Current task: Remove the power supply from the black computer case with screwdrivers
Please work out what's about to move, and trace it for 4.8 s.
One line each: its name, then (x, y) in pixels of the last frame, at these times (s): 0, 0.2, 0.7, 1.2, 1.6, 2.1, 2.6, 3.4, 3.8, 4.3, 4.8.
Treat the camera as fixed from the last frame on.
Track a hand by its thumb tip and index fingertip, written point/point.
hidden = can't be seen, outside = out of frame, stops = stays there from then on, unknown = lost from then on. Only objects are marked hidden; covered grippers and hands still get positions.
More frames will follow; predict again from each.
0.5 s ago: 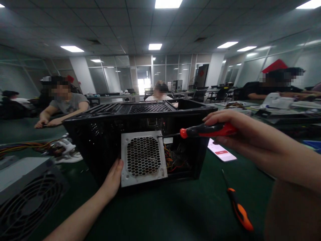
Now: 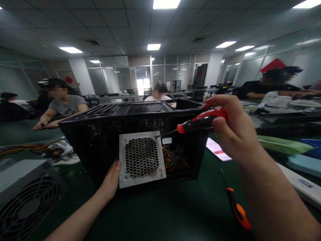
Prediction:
red and black screwdriver: (196, 124) (198, 134) (196, 125) (196, 129) (197, 124) (197, 133) (197, 127) (193, 131) (197, 133) (195, 129) (196, 132)
right hand: (208, 113)/(204, 103) (207, 143)/(198, 123) (205, 113)/(207, 115) (208, 137)/(198, 118) (204, 111)/(208, 109) (209, 137)/(201, 126) (204, 113)/(204, 109) (205, 116)/(201, 121) (208, 140)/(198, 129) (210, 110)/(201, 112) (209, 138)/(199, 125)

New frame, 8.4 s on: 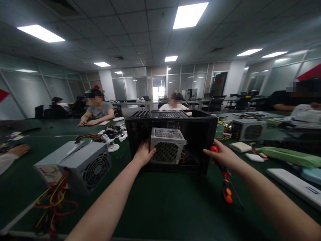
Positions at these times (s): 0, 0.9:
silver power supply with honeycomb grille: (167, 147) (160, 147)
left hand: (158, 147)/(154, 140) (138, 138)/(125, 131)

